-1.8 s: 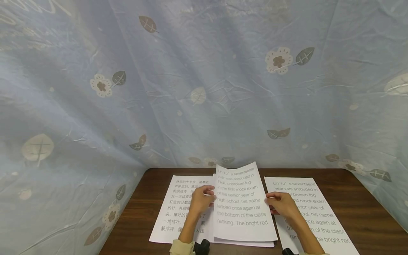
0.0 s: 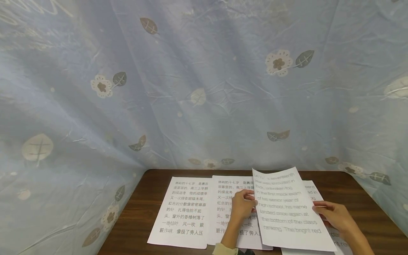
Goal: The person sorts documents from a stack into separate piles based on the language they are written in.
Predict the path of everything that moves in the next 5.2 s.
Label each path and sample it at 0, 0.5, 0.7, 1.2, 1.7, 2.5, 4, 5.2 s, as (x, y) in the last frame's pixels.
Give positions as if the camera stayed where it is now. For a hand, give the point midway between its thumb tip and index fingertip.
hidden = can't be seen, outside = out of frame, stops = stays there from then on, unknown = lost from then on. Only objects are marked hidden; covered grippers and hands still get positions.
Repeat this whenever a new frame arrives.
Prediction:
white sheet with English text: (287, 209) (300, 211) (302, 211) (303, 214) (300, 213) stops
left hand: (255, 197) (267, 200) (269, 201) (272, 202) (268, 200) (240, 196) (214, 199) (215, 196)

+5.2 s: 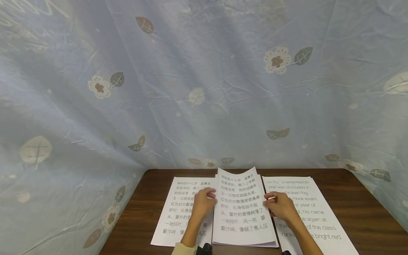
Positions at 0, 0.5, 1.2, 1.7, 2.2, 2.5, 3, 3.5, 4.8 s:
white sheet with Chinese text: (242, 207) (229, 203) (207, 206) (197, 209) (189, 209) (186, 209) (186, 211) stops
left hand: (216, 195) (203, 193) (185, 196) (175, 198) (167, 199) (165, 199) (163, 199) (169, 196) (213, 191)
right hand: (263, 200) (251, 198) (230, 199) (219, 201) (211, 202) (209, 203) (210, 204) (212, 204) (258, 199)

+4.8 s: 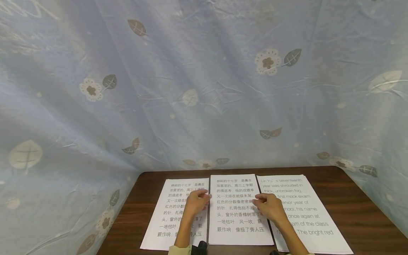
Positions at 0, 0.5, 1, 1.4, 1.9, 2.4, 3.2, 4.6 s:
white sheet with Chinese text: (238, 208) (238, 208) (238, 208) (238, 208) (238, 207) (234, 205) (209, 204) (183, 210)
left hand: (209, 192) (211, 195) (212, 197) (213, 197) (214, 195) (208, 193) (184, 196) (159, 201)
right hand: (253, 198) (261, 201) (260, 203) (260, 202) (259, 200) (256, 198) (233, 199) (207, 204)

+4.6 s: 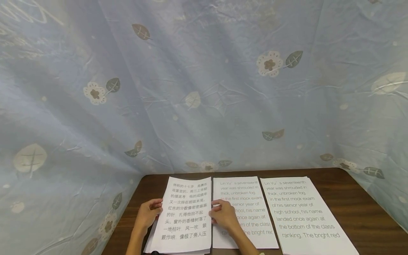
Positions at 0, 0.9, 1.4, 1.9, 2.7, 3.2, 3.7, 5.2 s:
white sheet with English text: (242, 211) (242, 211) (242, 211) (242, 211) (242, 211) (242, 211) (242, 210) (250, 206)
left hand: (162, 204) (162, 204) (168, 200) (192, 196) (214, 196) (214, 198) (215, 200) (221, 195)
right hand: (210, 207) (211, 209) (217, 208) (238, 203) (263, 203) (266, 205) (264, 206) (272, 199)

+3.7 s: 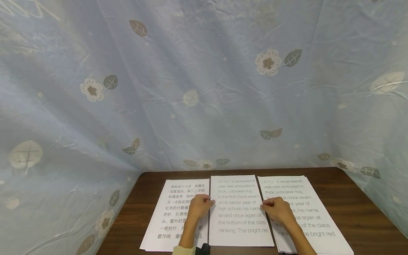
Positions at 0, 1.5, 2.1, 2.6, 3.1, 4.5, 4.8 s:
white sheet with English text: (238, 209) (247, 205) (266, 206) (281, 207) (296, 211) stops
left hand: (212, 198) (218, 194) (236, 195) (249, 195) (262, 198) (262, 199) (252, 196)
right hand: (261, 204) (269, 197) (290, 200) (304, 202) (317, 206) (320, 205) (303, 201)

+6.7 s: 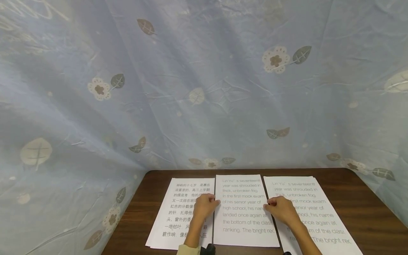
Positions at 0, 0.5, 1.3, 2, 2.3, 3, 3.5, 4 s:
white sheet with English text: (243, 209) (243, 208) (246, 203) (272, 205) (284, 207) (303, 210) stops
left hand: (218, 200) (217, 196) (219, 192) (242, 193) (253, 194) (271, 199) (272, 200) (272, 201)
right hand: (264, 203) (263, 200) (269, 196) (297, 197) (308, 199) (328, 204) (330, 209) (330, 210)

